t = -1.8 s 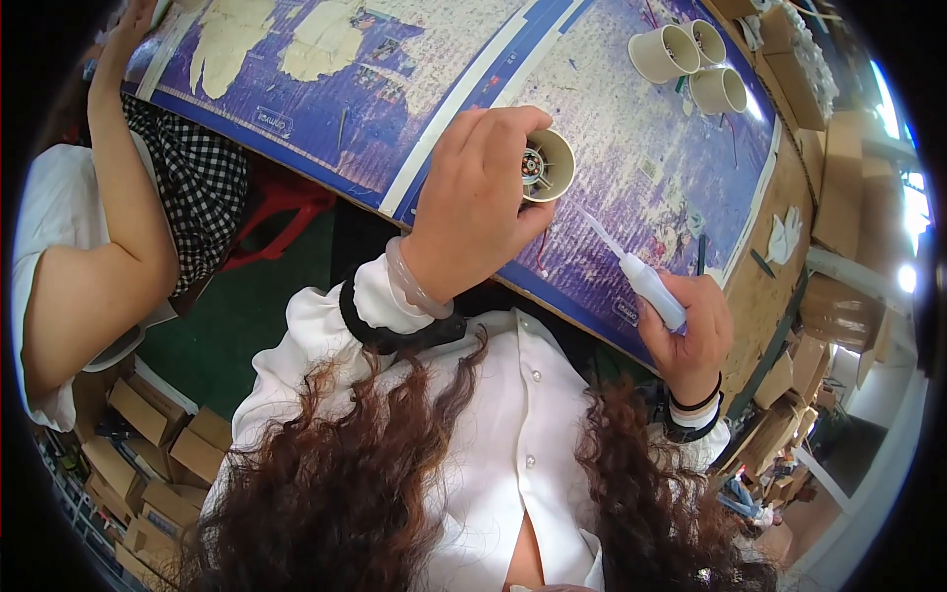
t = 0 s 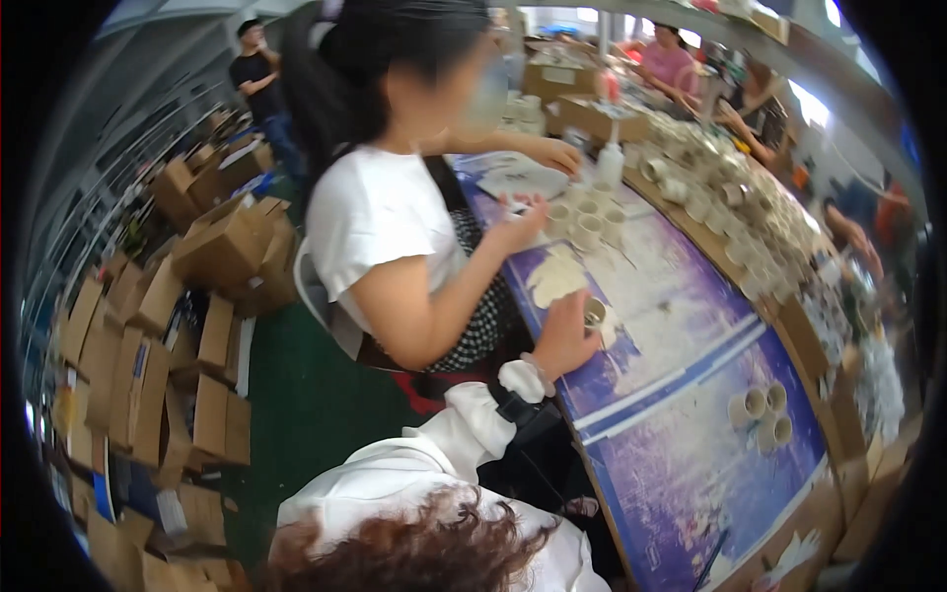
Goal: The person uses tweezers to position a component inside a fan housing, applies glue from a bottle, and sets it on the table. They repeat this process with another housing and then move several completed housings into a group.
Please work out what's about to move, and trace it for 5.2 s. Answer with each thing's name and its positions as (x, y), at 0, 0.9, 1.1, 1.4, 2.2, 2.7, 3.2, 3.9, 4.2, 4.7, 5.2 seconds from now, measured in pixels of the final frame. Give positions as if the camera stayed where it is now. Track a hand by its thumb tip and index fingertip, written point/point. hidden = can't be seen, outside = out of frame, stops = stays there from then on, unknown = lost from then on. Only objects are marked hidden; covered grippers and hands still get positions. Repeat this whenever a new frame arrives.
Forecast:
cream cylindrical fan housing: (590, 314) (570, 295) stops
cream cylindrical fan housing: (747, 404) (747, 404) (747, 404) (747, 404) (734, 402) (683, 429) (673, 431) (654, 431) (655, 434) (651, 440) (650, 440)
left hand: (592, 326)/(582, 286) (624, 380)/(624, 338) (629, 395)/(631, 389) (627, 409)/(626, 409) (628, 425)/(639, 399) (627, 416)/(644, 396) (640, 465)/(655, 378) (638, 450)/(661, 397) (642, 459)/(668, 410) (638, 460)/(667, 416) (640, 467)/(669, 406)
right hand: (768, 572)/(777, 562) (749, 588)/(769, 585) outside (741, 490)/(768, 460) (738, 416)/(736, 387) (666, 439)/(689, 413) (630, 472)/(638, 438) (653, 475)/(686, 430) (658, 465)/(671, 447) (660, 466)/(663, 464) (655, 468)/(662, 463)

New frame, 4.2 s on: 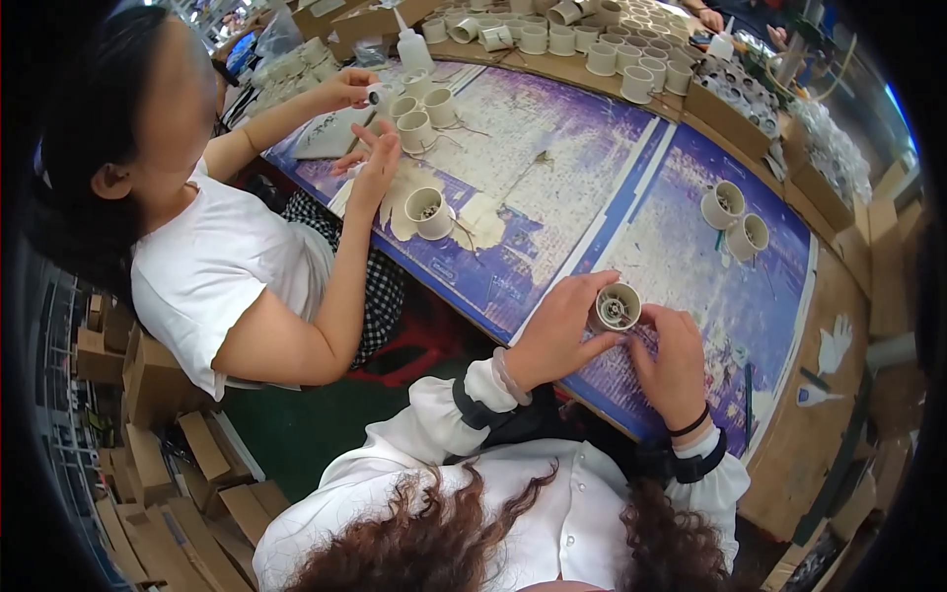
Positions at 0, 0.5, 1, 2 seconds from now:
cream cylindrical fan housing: (616, 308) (614, 316) (614, 317) (630, 338)
left hand: (616, 340)/(615, 275) (612, 344)/(618, 283) (618, 350)/(615, 271) (631, 363)/(639, 305)
right hand: (637, 338)/(641, 314) (640, 338)/(642, 335) (635, 342)/(640, 335) (649, 369)/(655, 365)

